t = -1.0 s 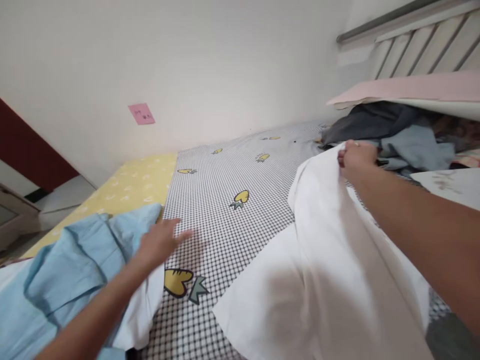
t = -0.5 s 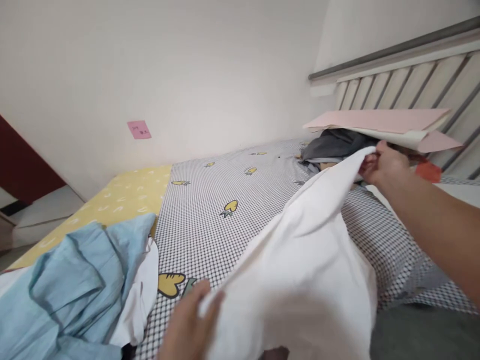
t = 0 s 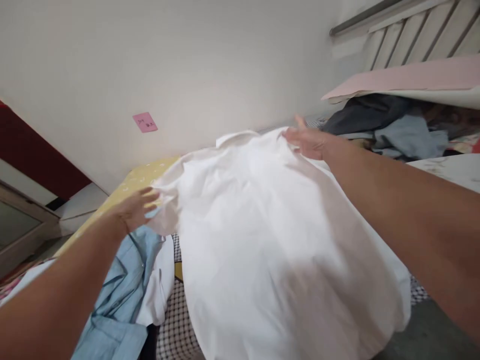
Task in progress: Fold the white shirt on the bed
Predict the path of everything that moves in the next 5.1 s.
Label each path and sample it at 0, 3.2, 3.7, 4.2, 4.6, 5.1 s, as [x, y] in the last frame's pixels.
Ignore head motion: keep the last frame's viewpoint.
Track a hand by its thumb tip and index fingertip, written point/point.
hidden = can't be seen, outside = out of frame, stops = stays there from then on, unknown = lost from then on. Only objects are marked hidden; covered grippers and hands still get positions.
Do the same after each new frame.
white shirt: [277, 245] hidden hidden hidden [269, 239] [273, 230]
right hand: [282, 134]/[291, 120] [326, 237]/[320, 225] [257, 247]/[254, 234] stops

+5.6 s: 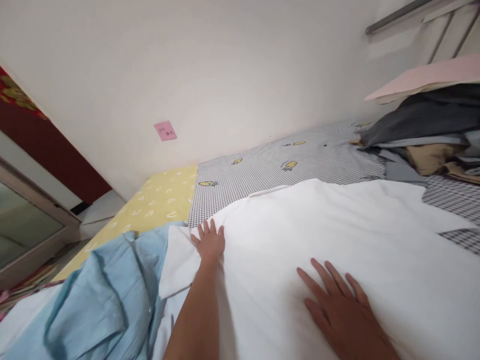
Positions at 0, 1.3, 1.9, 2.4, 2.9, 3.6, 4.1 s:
white shirt: [319, 260] [368, 352] [347, 330] [347, 297] [349, 270] [386, 311] [374, 279]
right hand: [311, 297]/[298, 272] [309, 293]/[301, 267] [310, 293]/[299, 268] [308, 290]/[297, 267] [305, 291]/[297, 269] stops

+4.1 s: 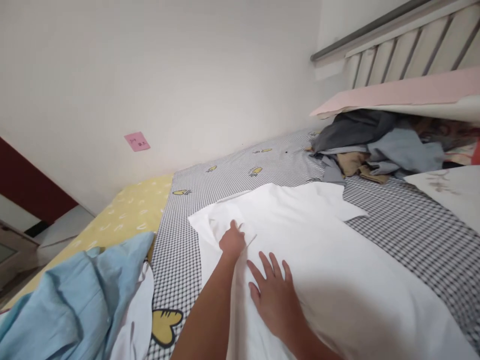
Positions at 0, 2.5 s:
white shirt: [307, 265] [324, 311]
left hand: [241, 230]/[236, 223] outside
right hand: [253, 282]/[249, 262] outside

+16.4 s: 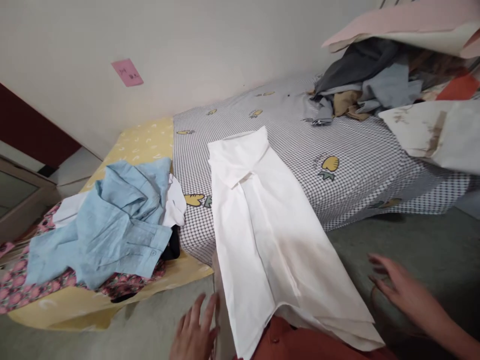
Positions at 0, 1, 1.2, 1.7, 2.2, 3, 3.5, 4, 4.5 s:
white shirt: [266, 230] [255, 212] [252, 194] [249, 199] [247, 198] [246, 199] [246, 197] stops
right hand: [367, 272]/[361, 262] [300, 209]/[292, 213] [291, 192]/[283, 187] [284, 177]/[284, 173] [261, 187]/[253, 179] stops

